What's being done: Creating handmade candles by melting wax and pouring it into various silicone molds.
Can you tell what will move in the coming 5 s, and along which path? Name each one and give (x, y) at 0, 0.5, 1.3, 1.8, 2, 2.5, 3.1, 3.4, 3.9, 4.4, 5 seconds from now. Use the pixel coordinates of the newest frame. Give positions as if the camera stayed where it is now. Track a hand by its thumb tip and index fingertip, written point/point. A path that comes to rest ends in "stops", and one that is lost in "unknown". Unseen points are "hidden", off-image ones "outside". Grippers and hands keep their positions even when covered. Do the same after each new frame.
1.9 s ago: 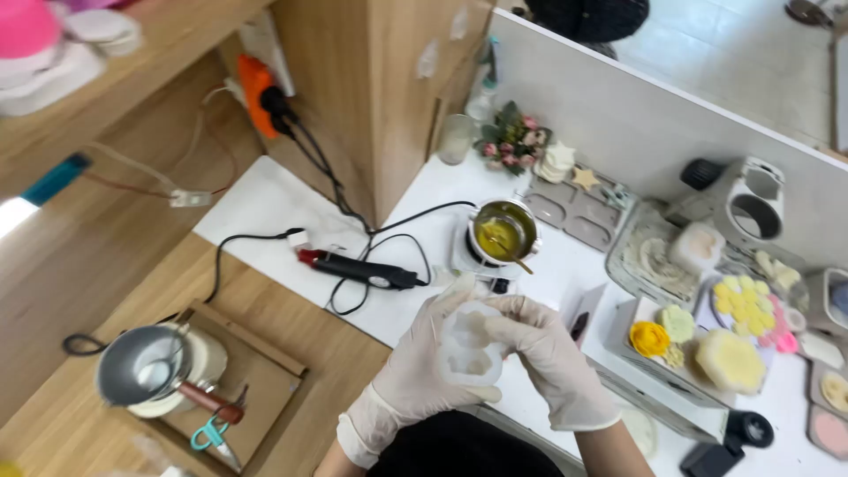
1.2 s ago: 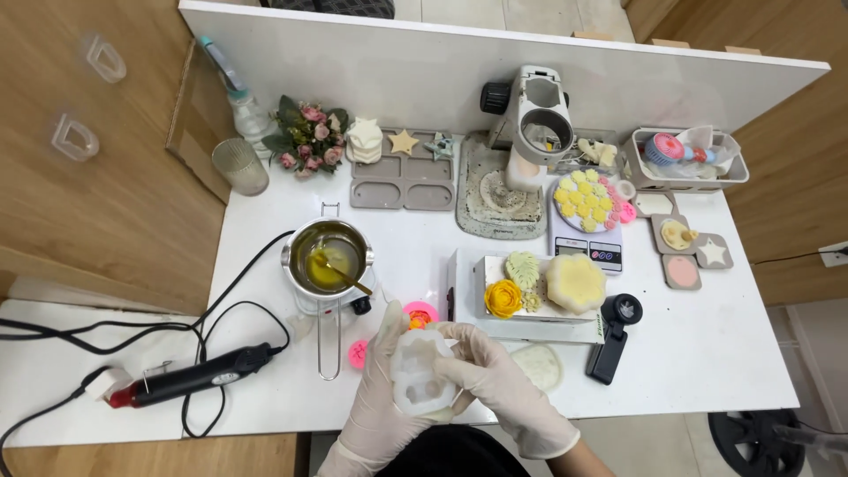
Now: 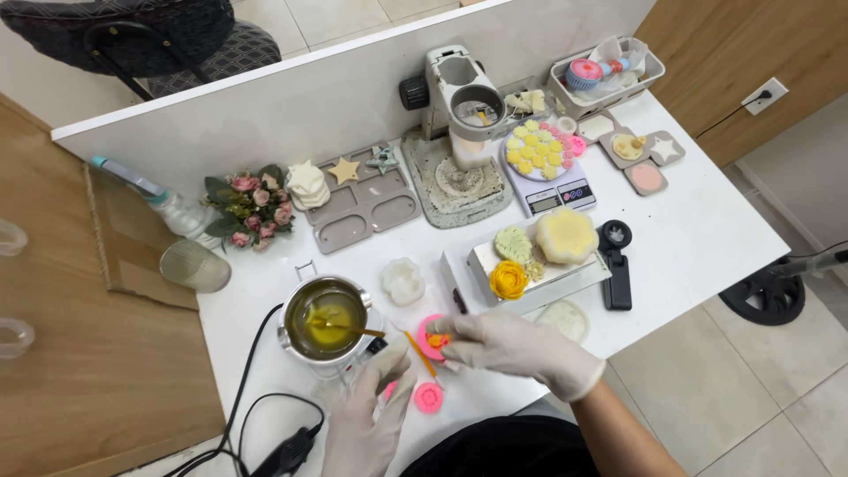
large translucent silicone bear mold: (470, 143) (470, 143) (448, 132) (428, 166) (438, 213) (474, 407) (469, 418) (459, 417) (433, 453) (435, 439) (446, 414)
pale pink bear candle: (468, 129) (468, 129) (442, 127) (422, 163) (429, 215) (469, 408) (463, 418) (455, 418) (428, 454) (430, 439) (441, 414)
small pale yellow wax flower: (534, 270) (534, 270) (534, 270) (534, 270) (534, 270) (534, 270) (537, 273) (538, 275) (420, 296) (309, 317) (309, 317)
left hand: (409, 383)/(398, 352) (451, 143)/(428, 155) (454, 134)/(432, 139) (414, 183)/(410, 188) (423, 243)/(414, 254) (467, 436)/(454, 440) (464, 450)/(447, 446) (454, 450)/(439, 445) outside (431, 468)/(418, 466) (437, 447)/(426, 444)
right hand: (442, 354)/(428, 334) (612, 317)/(589, 307) (626, 286)/(596, 258) (649, 270)/(625, 252) (614, 274)/(590, 255) (533, 285)/(527, 254) (528, 285)/(528, 256) (550, 280)/(541, 264) (355, 332)/(345, 321) (508, 308)/(499, 295) (523, 270)/(528, 233)

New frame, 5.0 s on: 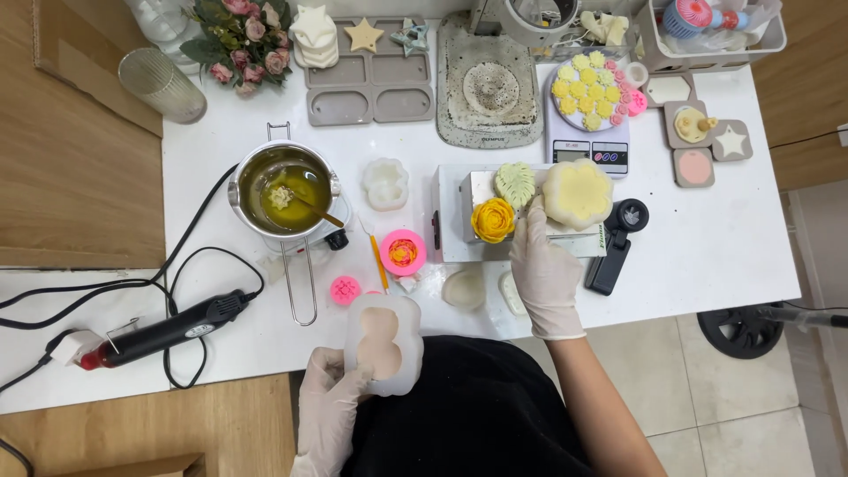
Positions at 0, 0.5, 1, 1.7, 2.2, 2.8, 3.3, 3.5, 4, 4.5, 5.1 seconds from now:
large translucent silicone bear mold: (384, 343) (379, 348) (369, 343) (296, 390) (338, 369) (356, 347) (346, 351) (331, 344) (386, 286) (446, 285) (461, 299)
pale pink bear candle: (379, 342) (372, 347) (361, 344) (286, 393) (331, 369) (350, 345) (340, 351) (328, 344) (383, 284) (446, 284) (460, 300)
yellow rose candle: (493, 220) (466, 229) (360, 256) stops
left hand: (365, 369)/(357, 363) (361, 374)/(353, 368) (350, 371)/(344, 366) (279, 426)/(271, 422) (321, 397)/(308, 386) (340, 372)/(326, 365) (332, 377)/(316, 374) (320, 377)/(305, 371) (385, 304)/(344, 269) (429, 262)/(409, 234) (433, 271)/(426, 262)
right hand: (519, 234)/(539, 198) (508, 212)/(527, 203) (530, 215)/(539, 209) (271, 222)/(268, 211) (465, 243)/(463, 231) (510, 204)/(520, 210) (370, 220)/(379, 216) (301, 207)/(300, 179) (395, 277)/(399, 233) (471, 282)/(496, 219) (482, 293)/(468, 251)

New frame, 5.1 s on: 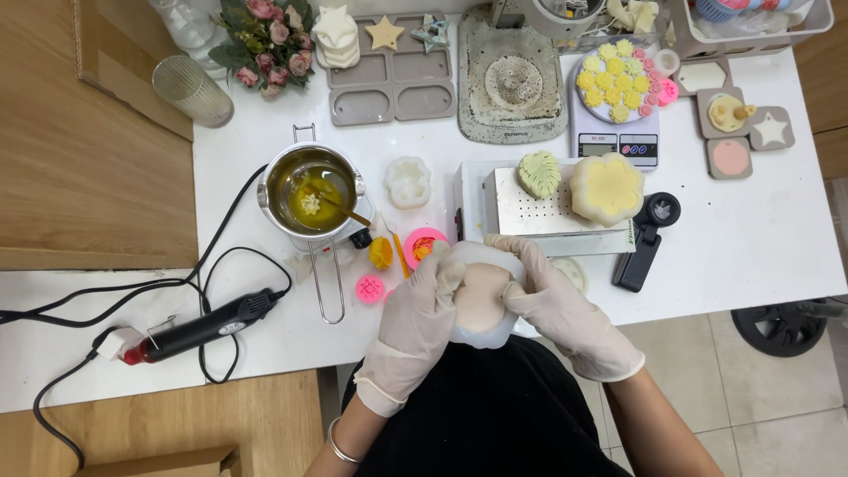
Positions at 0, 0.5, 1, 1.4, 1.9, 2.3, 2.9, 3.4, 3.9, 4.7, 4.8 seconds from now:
large translucent silicone bear mold: (482, 295) (500, 326) (517, 350) (524, 357) (511, 331) (504, 316) (500, 321) (492, 313) (470, 302) (441, 259) (437, 265)
pale pink bear candle: (481, 297) (500, 327) (515, 350) (522, 356) (508, 327) (506, 301) (502, 318) (510, 379) (500, 358) (522, 249) (516, 244)
left hand: (454, 268)/(446, 258) (477, 290)/(474, 271) (498, 309)/(489, 301) (493, 306)/(494, 310) (464, 285)/(470, 269) (459, 285)/(459, 275) (472, 324)/(469, 290) (487, 332)/(472, 314) (463, 305)/(446, 281) (430, 273)/(407, 244) (426, 278)/(406, 248)
right hand: (503, 290)/(488, 247) (544, 322)/(502, 286) (568, 332)/(522, 305) (570, 336)/(526, 309) (550, 317)/(494, 279) (530, 288)/(499, 275) (512, 293)/(488, 276) (514, 319)/(488, 283) (523, 335)/(504, 316) (537, 270)/(520, 245) (532, 264)/(516, 240)

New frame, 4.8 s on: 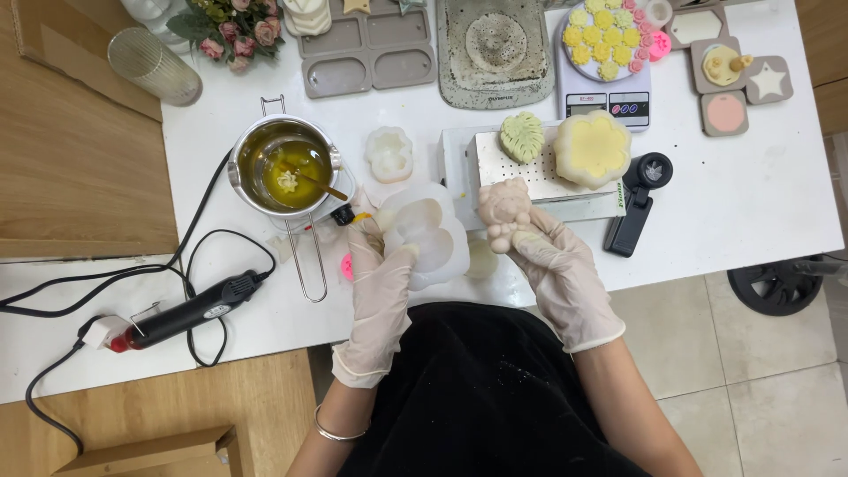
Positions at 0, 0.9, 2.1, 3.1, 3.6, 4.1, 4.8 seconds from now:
large translucent silicone bear mold: (423, 236) (428, 243) (665, 259) (686, 189) stops
pale pink bear candle: (504, 212) (507, 181) (500, 188) (500, 188) (500, 188) (500, 188) (503, 159)
green leaf-shaped candle: (522, 136) (522, 136) (522, 136) (457, 61) (472, 47) (483, 48) (483, 48)
left hand: (411, 250)/(390, 220) (421, 262)/(383, 210) (429, 136)/(407, 108) (430, 40)/(439, 50) (487, 60)/(466, 31) (531, 77)/(505, 31) (527, 194)/(508, 101)
right hand: (519, 232)/(504, 208) (527, 198)/(541, 200) (688, 282)/(656, 268) (692, 206)/(693, 203) (711, 199)/(724, 207) (702, 189)/(715, 185) (686, 196)/(689, 187)

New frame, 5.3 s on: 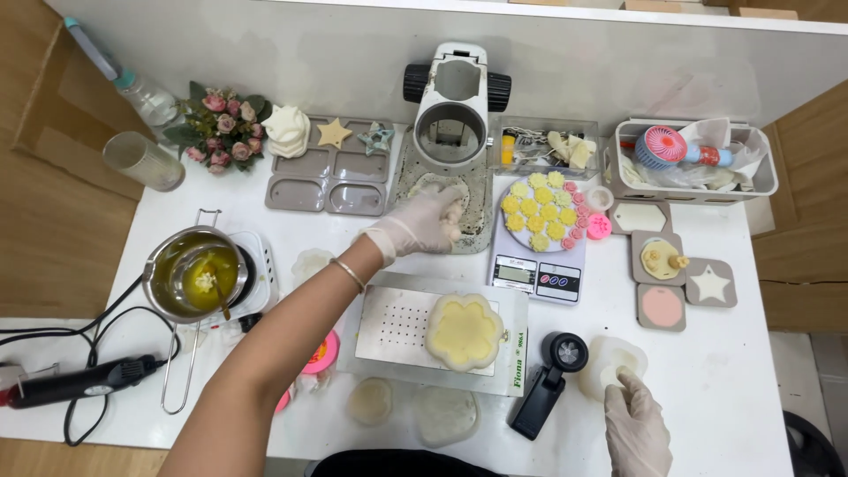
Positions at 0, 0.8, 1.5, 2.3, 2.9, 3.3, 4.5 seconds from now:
pale pink bear candle: (453, 219) (463, 198) stops
gold stirring spoon: (220, 298) (220, 298) (220, 298) (216, 288) (243, 281) (234, 288) (199, 289)
steel melting pot with wire handle: (195, 274) (195, 274) (195, 274) (200, 276) (214, 273) (217, 274) (203, 278)
left hand: (452, 238)/(467, 187) (374, 251)/(373, 229) (198, 395)/(163, 372) (230, 346)/(254, 344) (240, 340)/(269, 350) (241, 339)/(270, 350) (238, 344)/(260, 350)
right hand: (612, 387)/(624, 374) (619, 383)/(625, 372) (250, 340)/(262, 303) (232, 282)/(231, 279) (264, 266)/(259, 268) (254, 276)/(250, 282) (209, 268)/(208, 267)

